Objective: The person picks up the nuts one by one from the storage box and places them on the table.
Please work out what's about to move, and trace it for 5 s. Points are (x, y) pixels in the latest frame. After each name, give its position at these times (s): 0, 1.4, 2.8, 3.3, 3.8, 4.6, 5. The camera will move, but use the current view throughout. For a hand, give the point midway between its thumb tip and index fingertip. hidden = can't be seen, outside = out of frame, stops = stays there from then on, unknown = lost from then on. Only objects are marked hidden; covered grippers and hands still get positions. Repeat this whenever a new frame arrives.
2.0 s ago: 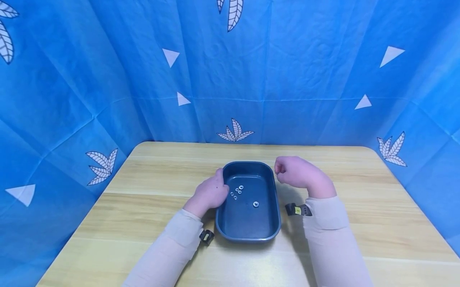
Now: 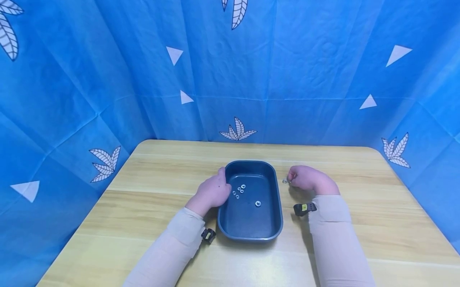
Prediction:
right hand: (290, 183) (292, 183) (290, 175) (290, 171) (287, 171) (272, 174) (261, 178)

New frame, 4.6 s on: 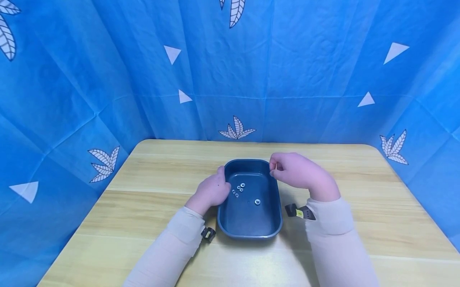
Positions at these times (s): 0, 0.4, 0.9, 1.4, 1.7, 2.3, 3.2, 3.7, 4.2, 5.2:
right hand: (271, 173) (260, 177) (250, 182) (249, 190) (252, 193) (253, 197) (254, 201) (254, 202) (253, 198) (250, 193)

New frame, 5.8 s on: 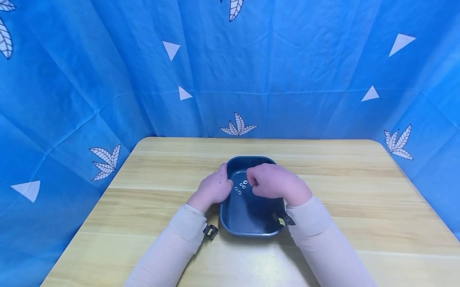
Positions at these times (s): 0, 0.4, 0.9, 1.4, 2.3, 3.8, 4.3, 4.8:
right hand: (253, 187) (255, 187) (260, 182) (269, 177) (285, 174) (301, 176) stops

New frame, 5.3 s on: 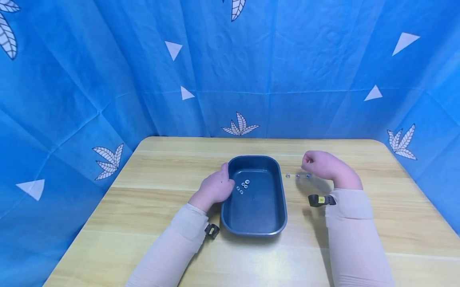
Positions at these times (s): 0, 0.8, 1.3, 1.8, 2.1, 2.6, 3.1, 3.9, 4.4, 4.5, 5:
right hand: (304, 167) (291, 166) (283, 168) (273, 172) (267, 173) (259, 174) (250, 178) (241, 193) (241, 195) (241, 196) (244, 199)

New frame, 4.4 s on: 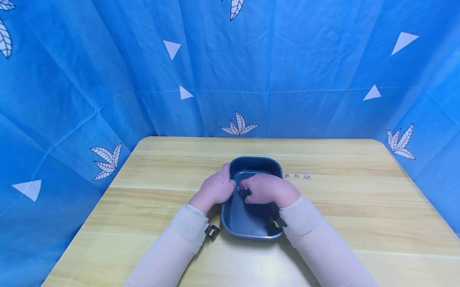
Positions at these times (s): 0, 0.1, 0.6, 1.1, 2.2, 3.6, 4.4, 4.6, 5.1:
small silver hex nut: (242, 193) (242, 193) (243, 197) (247, 203) (248, 205) hidden hidden hidden hidden
right hand: (240, 196) (240, 196) (243, 199) (246, 202) (248, 204) (248, 194) (253, 188) (255, 186) (264, 184)

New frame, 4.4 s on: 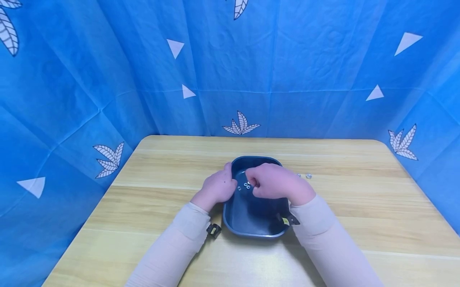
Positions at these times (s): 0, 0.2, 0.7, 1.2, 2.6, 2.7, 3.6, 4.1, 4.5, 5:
right hand: (255, 187) (257, 186) (266, 183) (281, 174) (305, 169) (305, 169) (307, 172) (308, 173) (307, 175) (307, 177)

